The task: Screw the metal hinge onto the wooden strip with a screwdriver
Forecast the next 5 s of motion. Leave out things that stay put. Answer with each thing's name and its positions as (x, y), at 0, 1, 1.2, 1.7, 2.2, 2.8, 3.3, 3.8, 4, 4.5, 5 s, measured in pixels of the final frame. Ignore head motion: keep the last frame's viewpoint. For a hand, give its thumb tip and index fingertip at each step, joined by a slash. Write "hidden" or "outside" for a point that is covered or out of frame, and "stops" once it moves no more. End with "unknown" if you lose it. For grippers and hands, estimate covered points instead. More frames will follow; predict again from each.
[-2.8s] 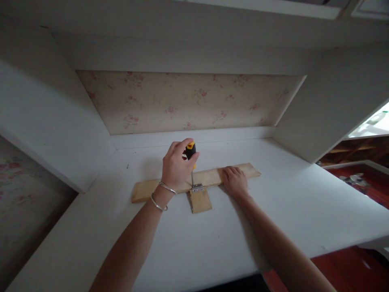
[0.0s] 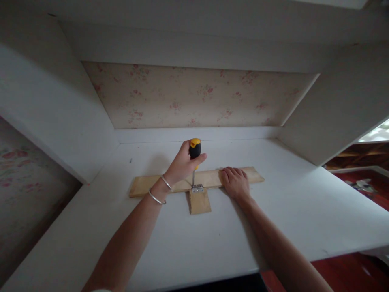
left hand: (206, 155)/(201, 142) (204, 157)/(196, 142) (204, 157)/(200, 142) (204, 158)/(197, 143) (206, 158)/(198, 143) (204, 162)/(197, 145) (203, 159)/(195, 143) (201, 156)/(193, 140) (199, 152)/(197, 137) (197, 149)/(194, 136) (201, 155)/(197, 138)

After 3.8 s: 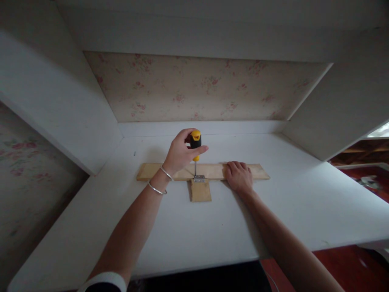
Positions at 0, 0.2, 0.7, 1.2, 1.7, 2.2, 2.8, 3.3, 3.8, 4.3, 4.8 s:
yellow and black screwdriver: (196, 151) (196, 150) (194, 150) (199, 150) (202, 149) (204, 150) (201, 148) (205, 149) (198, 148) (202, 148) (203, 149)
left hand: (207, 148)/(199, 132) (205, 144)/(202, 129) (203, 141)/(200, 128) (207, 147)/(203, 129) (209, 151)/(204, 127) (207, 143)/(209, 138) (211, 143)/(199, 133) (214, 144)/(213, 134) (209, 142)/(201, 129) (211, 150)/(206, 136) (211, 147)/(205, 132)

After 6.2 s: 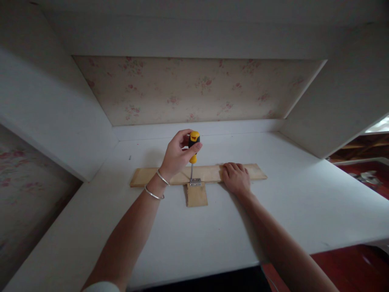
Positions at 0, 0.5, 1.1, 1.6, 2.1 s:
left hand: (201, 146)/(195, 134) (198, 152)/(200, 144) (203, 146)/(204, 140) (200, 145)/(200, 142) (204, 143)/(200, 140)

